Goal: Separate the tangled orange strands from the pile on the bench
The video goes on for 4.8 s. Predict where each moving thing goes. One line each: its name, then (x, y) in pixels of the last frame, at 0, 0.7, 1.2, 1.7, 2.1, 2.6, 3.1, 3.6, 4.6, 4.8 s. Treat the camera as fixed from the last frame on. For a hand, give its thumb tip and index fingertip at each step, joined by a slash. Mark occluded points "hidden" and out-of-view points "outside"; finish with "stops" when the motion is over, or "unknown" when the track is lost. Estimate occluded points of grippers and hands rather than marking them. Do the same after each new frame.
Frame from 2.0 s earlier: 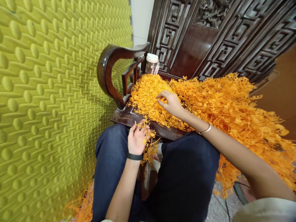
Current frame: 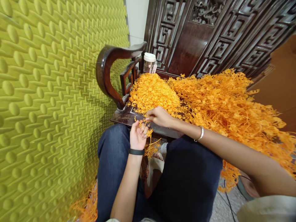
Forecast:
left hand: (138, 121)/(141, 123) (133, 124)/(139, 129) (132, 125)/(137, 129) (133, 125)/(139, 129) (131, 125)/(137, 129) (130, 123)/(136, 128) (137, 126)/(142, 132) (135, 126)/(141, 132) stops
right hand: (146, 121)/(148, 123) (162, 98)/(162, 89) (155, 141)/(147, 139) (151, 132)/(150, 135) (147, 125)/(148, 126) (146, 122)/(146, 124) (183, 77)/(183, 76) (165, 94)/(169, 84) (162, 110)/(157, 108) (161, 130)/(157, 132)

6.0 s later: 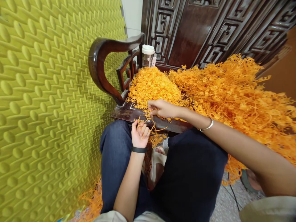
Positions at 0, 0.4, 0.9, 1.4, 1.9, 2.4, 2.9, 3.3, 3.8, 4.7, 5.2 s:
orange artificial plant sprig: (151, 131) (150, 129) (151, 133) (143, 132) (130, 116) (137, 126) (134, 126) (138, 122) (144, 120) (148, 124) (150, 122)
left hand: (136, 120)/(140, 127) (132, 120)/(138, 130) (134, 121)/(139, 133) (116, 124)/(127, 140) (103, 127)/(116, 114) (120, 120)/(130, 113) (140, 129)/(143, 122) (136, 121)/(146, 124) (147, 121)/(146, 122) (150, 124)/(151, 118) (151, 123)/(153, 123)
right hand: (151, 114)/(153, 111) (150, 100)/(151, 99) (165, 76)/(166, 73) (149, 105)/(147, 111) (136, 99)/(140, 112) (143, 131)/(148, 136) (139, 111)/(133, 105) (143, 112)/(140, 109) (145, 96)/(144, 96) (149, 111)/(149, 115) (151, 106)/(153, 103)

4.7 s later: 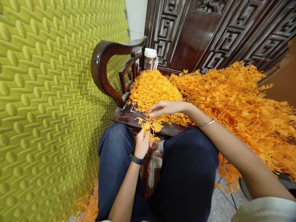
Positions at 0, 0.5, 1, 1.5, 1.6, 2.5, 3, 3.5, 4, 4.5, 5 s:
orange artificial plant sprig: (149, 128) (151, 126) (148, 124) (151, 129) (151, 128) (147, 125) (149, 125) (150, 129) (151, 130) (158, 132) (156, 130)
left hand: (151, 128)/(152, 123) (152, 128)/(154, 127) (152, 125)/(152, 129) (152, 129)/(154, 125) (151, 128)/(154, 127) (148, 127)/(150, 128) (147, 126)/(148, 122) (149, 128)/(150, 127) (151, 128)/(151, 131) (157, 131)/(158, 132) (155, 131)/(156, 131)
right hand: (152, 116)/(151, 119) (153, 110)/(155, 108) (149, 102)/(153, 101) (169, 81)/(169, 79) (165, 85)/(165, 79) (147, 114)/(149, 110) (149, 103)/(152, 103) (164, 78)/(165, 82) (173, 79)/(176, 74) (152, 117)/(144, 114) (154, 113)/(155, 109)

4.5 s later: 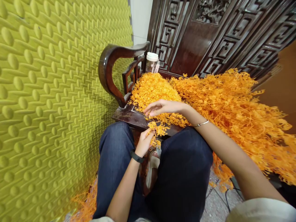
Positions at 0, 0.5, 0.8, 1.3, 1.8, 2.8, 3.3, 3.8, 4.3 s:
orange artificial plant sprig: (157, 131) (155, 129) (152, 126) (148, 125) (141, 123) (145, 127) (149, 128) stops
left hand: (156, 130)/(158, 131) (155, 130)/(156, 130) (151, 127)/(152, 125) (148, 124)/(148, 122) (141, 121)/(142, 119) (145, 127)/(146, 127) (149, 128)/(148, 125) (149, 128)/(149, 128) (149, 124)/(148, 124)
right hand: (152, 116)/(145, 113) (154, 113)/(155, 109) (153, 107)/(158, 103) (149, 98)/(155, 97) (143, 90)/(148, 92) (162, 72)/(165, 71) (153, 97)/(151, 97) (147, 114)/(150, 112) (149, 94)/(155, 96)

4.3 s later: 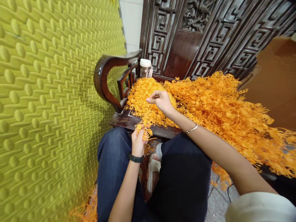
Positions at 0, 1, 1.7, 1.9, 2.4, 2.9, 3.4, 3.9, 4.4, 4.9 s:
orange artificial plant sprig: (145, 130) (146, 132) (145, 132) (146, 132) (146, 130) (145, 131) (145, 131) (144, 132) (154, 138) (151, 137)
left hand: (145, 128)/(145, 128) (146, 134)/(146, 135) (145, 132)/(145, 132) (145, 132)/(146, 133) (147, 131)/(146, 133) (146, 130)/(146, 133) (145, 128)/(145, 135) (144, 129)/(144, 136) (155, 135)/(153, 142) (151, 133)/(151, 139)
right hand: (143, 100)/(150, 100) (159, 74)/(160, 72) (140, 119)/(145, 121) (142, 122)/(147, 126) (144, 120)/(149, 124) (145, 122)/(148, 122) (145, 109)/(147, 110) (145, 104)/(145, 104) (161, 88)/(162, 88) (160, 89)/(162, 83)

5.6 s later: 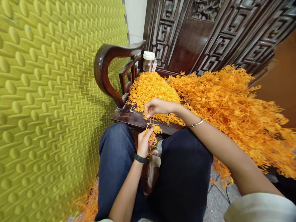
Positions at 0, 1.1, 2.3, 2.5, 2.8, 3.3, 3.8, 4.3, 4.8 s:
orange artificial plant sprig: (153, 133) (149, 132) (149, 128) (150, 129) (150, 129) (142, 128) (137, 131) (143, 131) (140, 127)
left hand: (153, 128)/(154, 136) (149, 127)/(151, 133) (152, 128)/(154, 129) (153, 128)/(154, 133) (152, 126)/(152, 131) (142, 123)/(143, 128) (139, 126)/(139, 133) (144, 127)/(148, 128) (142, 126)/(145, 126)
right hand: (148, 117)/(148, 116) (156, 91)/(155, 85) (151, 124)/(152, 118) (153, 116)/(152, 114) (152, 110)/(151, 109) (142, 106)/(141, 105) (144, 94)/(142, 94) (154, 87)/(154, 83) (146, 128)/(150, 130)

